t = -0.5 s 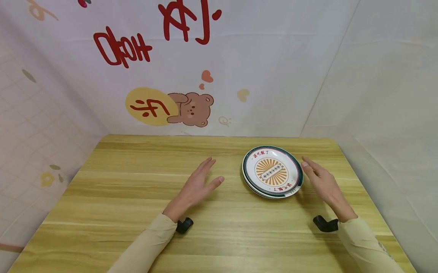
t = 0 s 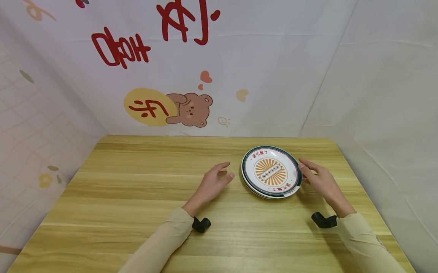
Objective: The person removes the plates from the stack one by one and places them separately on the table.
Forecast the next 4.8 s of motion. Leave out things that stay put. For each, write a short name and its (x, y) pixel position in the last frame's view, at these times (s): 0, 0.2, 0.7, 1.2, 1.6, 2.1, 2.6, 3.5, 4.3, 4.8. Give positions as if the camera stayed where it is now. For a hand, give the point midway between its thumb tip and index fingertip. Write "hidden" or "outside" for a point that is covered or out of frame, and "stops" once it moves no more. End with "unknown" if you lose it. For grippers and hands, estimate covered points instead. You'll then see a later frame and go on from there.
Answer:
white plate with orange sunburst: (270, 171) (270, 171) (270, 172) (267, 172) (265, 173) (259, 172) (249, 167) (224, 165) (211, 167) (209, 170)
left hand: (232, 169) (237, 169) (246, 170) (246, 170) (244, 170) (238, 169) (226, 170) (200, 169) (187, 172) (186, 173)
right hand: (302, 162) (301, 164) (299, 167) (295, 169) stops

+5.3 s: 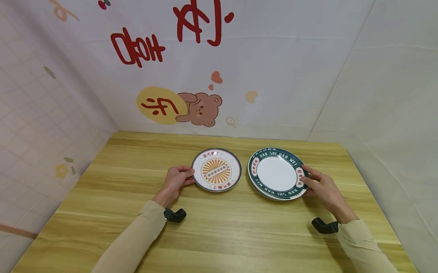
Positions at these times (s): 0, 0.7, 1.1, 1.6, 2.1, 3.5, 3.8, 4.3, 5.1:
small green-rimmed lettered plate: (277, 174) (277, 174) (277, 174) (277, 174) (277, 174) (277, 174) (275, 175) (272, 176) (260, 173)
left hand: (193, 171) (193, 171) (189, 169) (195, 162) (220, 165) (249, 173) (250, 173) (250, 174) (237, 170)

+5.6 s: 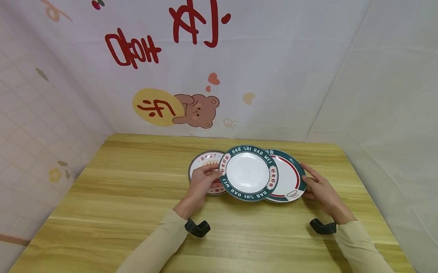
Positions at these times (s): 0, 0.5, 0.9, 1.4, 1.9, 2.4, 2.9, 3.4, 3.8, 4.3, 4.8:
small green-rimmed lettered plate: (248, 173) (231, 170) (215, 168) (195, 168) (179, 167) (168, 166) (163, 167) (161, 168) stops
left hand: (222, 170) (204, 168) (188, 167) (167, 169) (152, 169) (141, 169) (136, 170) (135, 170) stops

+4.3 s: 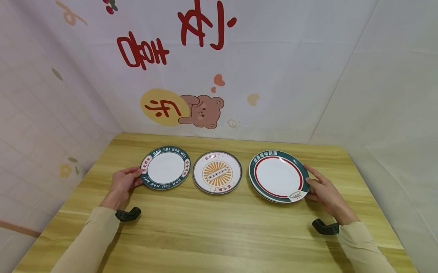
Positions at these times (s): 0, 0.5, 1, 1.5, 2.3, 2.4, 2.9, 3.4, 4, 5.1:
left hand: (139, 169) (140, 171) (135, 167) (152, 166) (211, 178) (218, 179) (242, 184) (246, 181) (250, 182) (251, 183)

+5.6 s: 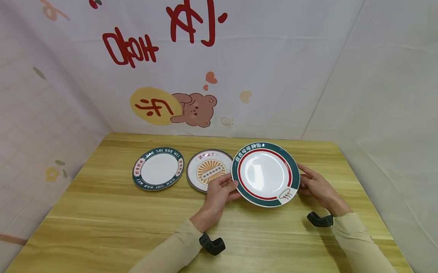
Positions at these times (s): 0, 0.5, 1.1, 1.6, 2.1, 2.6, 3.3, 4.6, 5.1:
large green-rimmed plate with red ring: (266, 174) (254, 175) (238, 175) (223, 180) (208, 186) (194, 196) (164, 213) (136, 227) (136, 227)
left hand: (237, 179) (223, 178) (207, 177) (191, 180) (174, 185) (160, 193) (131, 205) (107, 214) (107, 214)

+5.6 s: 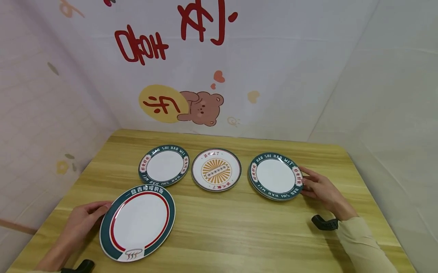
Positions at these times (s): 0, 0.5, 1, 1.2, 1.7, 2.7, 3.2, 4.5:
left hand: (109, 204) (112, 190) (143, 180) (156, 175) (190, 166) (239, 170) (250, 176) (249, 176)

